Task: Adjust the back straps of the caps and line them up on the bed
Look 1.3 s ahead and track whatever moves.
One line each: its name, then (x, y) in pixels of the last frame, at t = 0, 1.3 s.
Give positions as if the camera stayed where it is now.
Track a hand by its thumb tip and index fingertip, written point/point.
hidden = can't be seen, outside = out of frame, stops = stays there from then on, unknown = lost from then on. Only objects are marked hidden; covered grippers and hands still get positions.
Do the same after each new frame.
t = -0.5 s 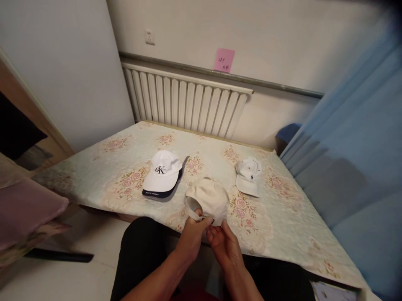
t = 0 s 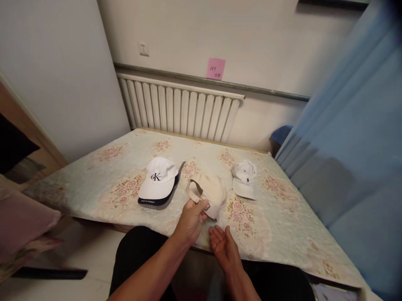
beige baseball cap: (208, 194) (211, 203)
left hand: (208, 200)/(208, 195) (191, 201)/(199, 196)
right hand: (226, 224)/(218, 226) (235, 224)/(235, 214)

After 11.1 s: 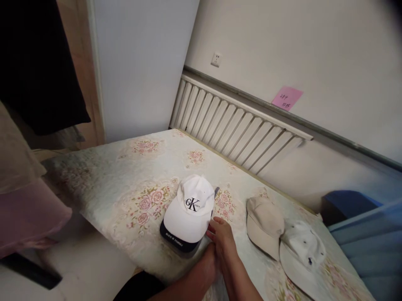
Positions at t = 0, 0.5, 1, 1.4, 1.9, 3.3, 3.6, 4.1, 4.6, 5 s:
white CK logo cap: (191, 207) (191, 207) (207, 184) (253, 237) (243, 257) (258, 275) (256, 272) (263, 281) outside outside
right hand: (209, 221)/(212, 218) (206, 214)/(208, 215) (227, 196)/(229, 193) (271, 250)/(269, 247) (268, 275)/(262, 270) unknown

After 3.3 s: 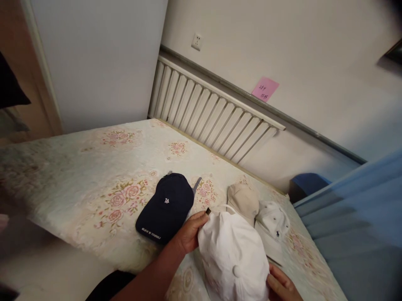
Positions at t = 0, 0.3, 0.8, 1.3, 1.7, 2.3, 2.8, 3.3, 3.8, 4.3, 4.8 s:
white CK logo cap: (234, 255) (231, 253) (242, 266) outside outside outside outside outside outside outside outside
left hand: (210, 217)/(213, 215) (210, 217)/(213, 215) (217, 227)/(220, 226) (267, 258)/(256, 250) (297, 290)/(287, 276) outside outside outside outside/(296, 293) (285, 296)/(278, 279) (284, 298)/(277, 279)

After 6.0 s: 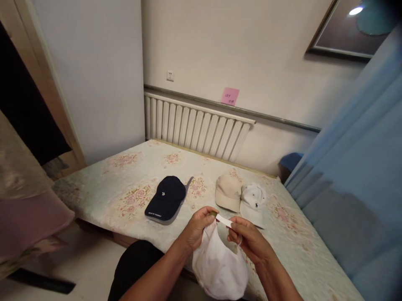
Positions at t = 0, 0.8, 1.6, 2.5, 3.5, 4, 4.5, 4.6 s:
white CK logo cap: (220, 265) (220, 268) (220, 269) (221, 270) (221, 270) (218, 270) stops
left hand: (215, 218)/(217, 214) (219, 222)/(221, 218) (220, 223)/(222, 218) (222, 226)/(223, 222) (221, 229)/(223, 224) (223, 232)/(224, 226) (225, 233)/(225, 228) (227, 234)/(226, 230)

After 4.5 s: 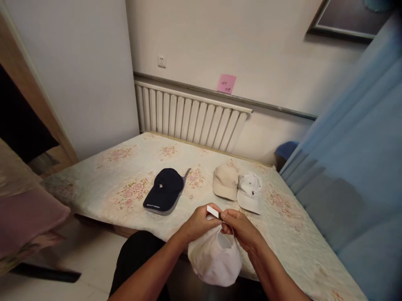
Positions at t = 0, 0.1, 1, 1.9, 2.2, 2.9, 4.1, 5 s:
white CK logo cap: (215, 257) (215, 257) (220, 264) (223, 263) (223, 262) (225, 261) (226, 262) (220, 231)
left hand: (222, 220)/(222, 216) (224, 221)/(223, 217) (221, 228)/(224, 220) (210, 233)/(215, 225) (210, 233)/(214, 227) (210, 210)/(215, 221) (216, 232)/(213, 232) (200, 195)/(201, 197)
right hand: (221, 213)/(224, 223) (221, 214)/(224, 224) (225, 223)/(224, 225) (234, 233)/(234, 238) (234, 231)/(234, 238) (237, 231)/(238, 239) (235, 227)/(235, 234) (241, 212)/(239, 211)

